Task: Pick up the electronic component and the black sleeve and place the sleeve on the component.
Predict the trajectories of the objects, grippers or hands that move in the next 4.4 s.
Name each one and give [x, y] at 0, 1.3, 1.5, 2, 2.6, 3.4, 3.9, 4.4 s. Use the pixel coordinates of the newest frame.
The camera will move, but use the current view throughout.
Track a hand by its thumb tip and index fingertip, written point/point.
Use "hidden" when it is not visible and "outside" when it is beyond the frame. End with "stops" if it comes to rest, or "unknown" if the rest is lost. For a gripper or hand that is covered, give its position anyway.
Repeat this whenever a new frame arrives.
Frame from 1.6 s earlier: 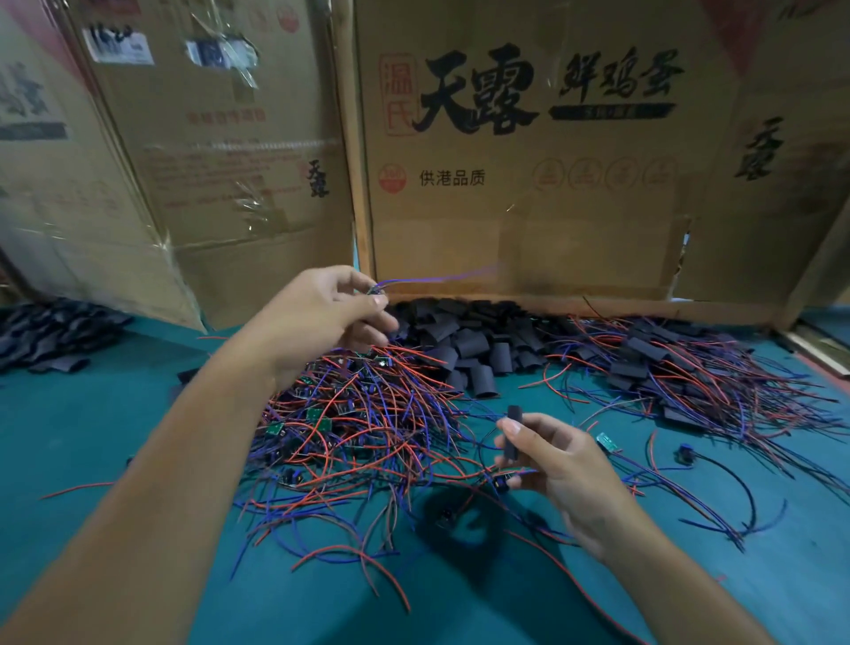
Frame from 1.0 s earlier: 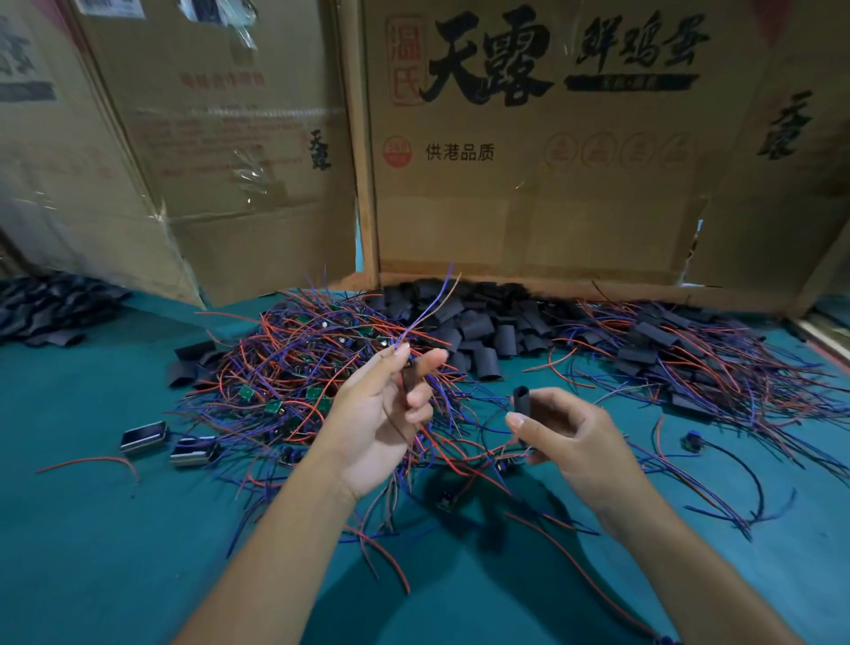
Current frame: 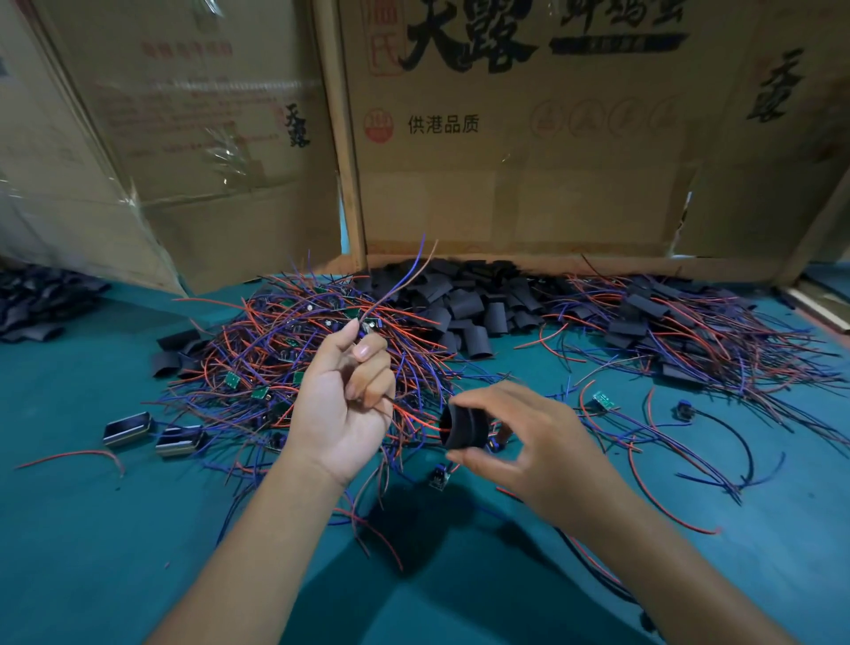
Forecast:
small circuit board with wires: [361, 332] [464, 368] [463, 368] [474, 371] [477, 382] [589, 266] hidden hidden
black sleeve: [464, 427] [494, 391] [493, 392] [501, 388] [497, 389] [604, 270] hidden hidden
left hand: [360, 323]/[354, 359] [454, 360]/[464, 358] [449, 358]/[460, 356] [469, 372]/[470, 368] [468, 378]/[473, 387] [385, 354]/[399, 353] [461, 398]/[458, 411] [460, 396]/[459, 410]
right hand: [451, 454]/[451, 407] [471, 409]/[478, 371] [469, 409]/[474, 370] [480, 404]/[487, 366] [486, 393]/[485, 373] [588, 273]/[591, 262] [481, 319]/[504, 326] [437, 337]/[445, 302]

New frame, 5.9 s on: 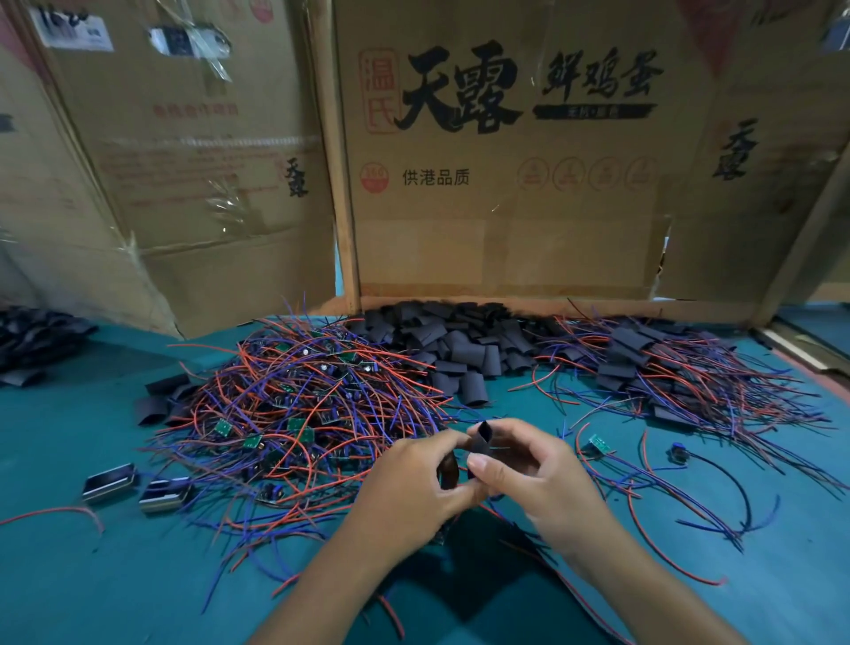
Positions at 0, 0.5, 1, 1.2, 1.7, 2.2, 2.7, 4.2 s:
small circuit board with wires: hidden hidden [379, 323] [382, 302] [405, 402] [410, 397] [445, 420] [487, 436]
black sleeve: [481, 439] [496, 430] [506, 427] [516, 421] [558, 417] [540, 425] [563, 387] [514, 440]
left hand: [495, 483]/[482, 449] [377, 358]/[368, 358] [391, 333]/[380, 328] [405, 302]/[389, 304] [399, 389]/[430, 406] [409, 400]/[434, 384] [457, 430]/[453, 389] [499, 489]/[470, 379]
right hand: [471, 464]/[473, 440] [479, 445]/[485, 435] [484, 439]/[495, 433] [495, 431]/[503, 424] [523, 413]/[530, 412] [530, 411]/[525, 417] [548, 399]/[549, 387] [495, 453]/[500, 434]

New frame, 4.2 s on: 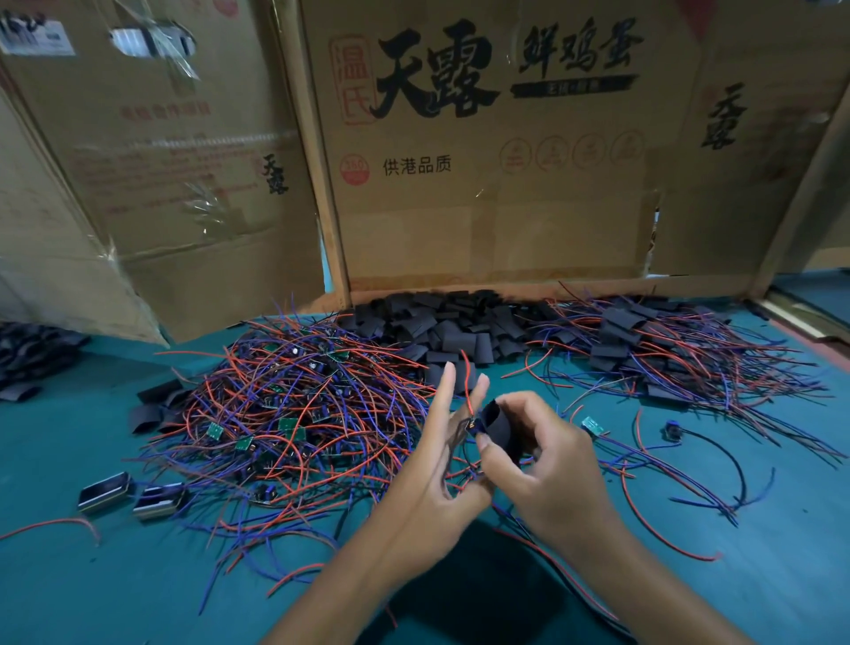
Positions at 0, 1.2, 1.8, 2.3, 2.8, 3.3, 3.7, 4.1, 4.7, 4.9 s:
small circuit board with wires: [471, 426] [430, 448] [423, 485] [416, 519] hidden hidden hidden hidden hidden hidden
black sleeve: [498, 428] [488, 466] [502, 462] [506, 443] [499, 445] [526, 441] [522, 446] [524, 443] [516, 450] [512, 456]
left hand: [487, 478]/[452, 370] [413, 396]/[436, 423] [502, 539]/[499, 537] [461, 467]/[447, 503] [466, 450]/[461, 485] [434, 441]/[424, 476] [442, 436]/[439, 467] [452, 446]/[438, 478] [448, 470]/[439, 492] [448, 476]/[439, 496]
right hand: [479, 442]/[483, 424] [445, 459]/[461, 455] [470, 464]/[442, 462] [460, 448]/[471, 449] [461, 450]/[469, 459] [474, 450]/[513, 443] [466, 472]/[512, 442] [462, 465]/[516, 438] [466, 463]/[501, 442] [464, 472]/[497, 447]

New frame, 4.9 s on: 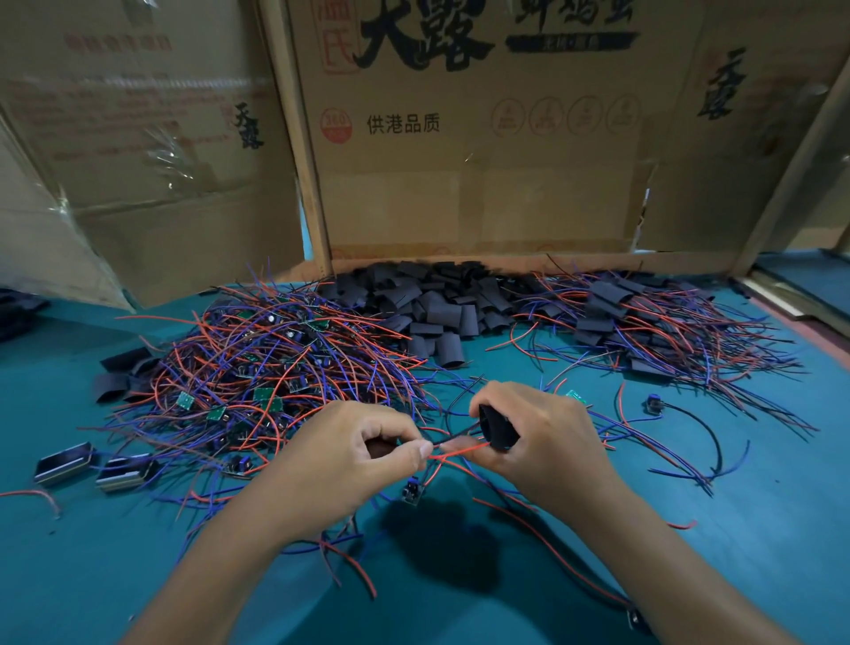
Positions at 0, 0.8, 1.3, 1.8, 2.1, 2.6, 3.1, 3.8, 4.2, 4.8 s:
small circuit board with wires: hidden [393, 443] [427, 442] [463, 441] [470, 439] [469, 442] hidden hidden hidden hidden
black sleeve: [497, 427] [494, 441] [493, 449] [476, 446] [478, 445] [475, 445] [474, 447] [561, 332] [602, 278] [602, 278]
left hand: [430, 447]/[421, 467] [421, 452]/[423, 439] [410, 427]/[412, 438] [459, 438]/[450, 441] [465, 437]/[458, 436] [455, 445]/[461, 440] [454, 452]/[475, 448] [358, 369]/[334, 419] [361, 371]/[339, 415] [350, 366]/[331, 412]
right hand: [447, 443]/[481, 418] [450, 430]/[469, 443] [456, 439]/[492, 447] [427, 472]/[482, 453] [432, 457]/[489, 453] [443, 454]/[479, 449] [443, 451]/[468, 441] [622, 237]/[626, 244] [493, 305]/[500, 304] [435, 356]/[468, 362]

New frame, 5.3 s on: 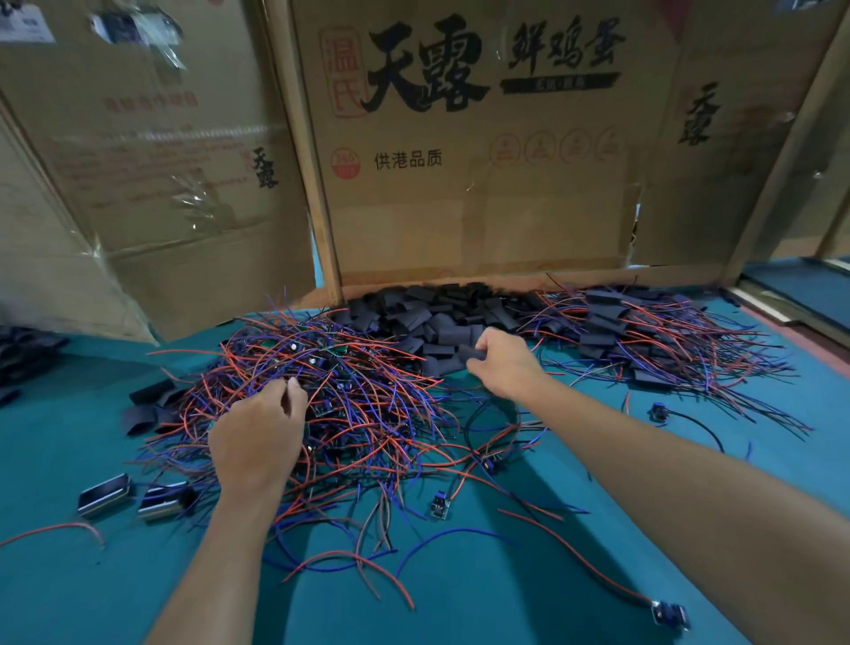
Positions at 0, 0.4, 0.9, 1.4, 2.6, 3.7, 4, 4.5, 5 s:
small circuit board with wires: hidden hidden [314, 413] [317, 399] [342, 367] [363, 381] [404, 392] [458, 418] [464, 424]
black sleeve: [471, 354] [499, 402] [495, 416] [505, 412] [523, 395] [519, 398] [498, 417] [491, 425] [491, 430]
left hand: [287, 386]/[284, 420] [299, 394]/[293, 418] [333, 409]/[317, 394] [333, 403]/[322, 404] [344, 376]/[330, 367] [357, 395]/[345, 380] [404, 407]/[397, 389] [464, 430]/[458, 412] [459, 429]/[472, 416]
right hand: [473, 362]/[482, 358] [500, 399]/[485, 414] [498, 403]/[485, 437] [506, 397]/[495, 425] [501, 412]/[510, 383] [497, 417]/[498, 377] [484, 434]/[482, 397] [464, 442]/[467, 403] [467, 444]/[466, 407]

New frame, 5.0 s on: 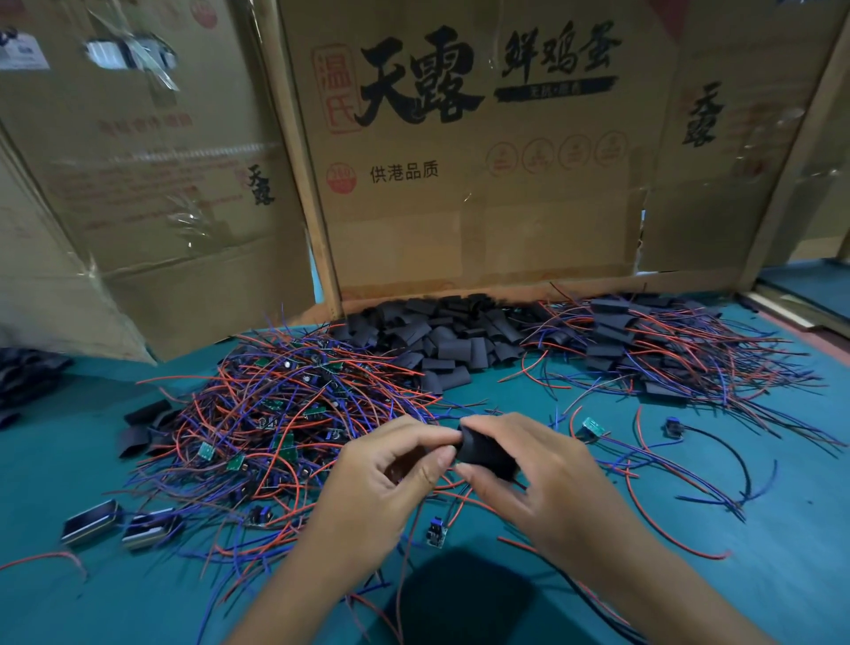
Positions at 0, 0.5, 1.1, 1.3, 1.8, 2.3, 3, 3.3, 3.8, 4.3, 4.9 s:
small circuit board with wires: [456, 446] [454, 445] [474, 426] [479, 420] hidden hidden hidden hidden hidden hidden hidden
black sleeve: [486, 452] [485, 456] [481, 463] [502, 432] hidden hidden hidden hidden hidden hidden hidden
small circuit board with wires: hidden hidden hidden hidden hidden hidden hidden [326, 405] [314, 414] [243, 364] [324, 383]
black sleeve: hidden hidden hidden hidden hidden [476, 345] [502, 464] [499, 458] [502, 455] [514, 460] [515, 449]
left hand: [450, 451]/[464, 437] [448, 449]/[463, 437] [445, 452]/[461, 455] [405, 429]/[420, 432] [335, 415]/[340, 415] [318, 424]/[321, 422] [279, 414]/[284, 410] [317, 408]/[323, 402] [324, 433]/[316, 413] [242, 359]/[245, 368] [318, 383]/[334, 370]
right hand: [460, 468]/[459, 427] [463, 458]/[455, 433] [462, 476]/[451, 438] [485, 438]/[488, 443] [598, 266]/[610, 241] [471, 348]/[489, 353] [489, 430]/[481, 447] [481, 438]/[477, 451] [490, 429]/[480, 444] [499, 423]/[490, 453] [487, 456]/[483, 445]

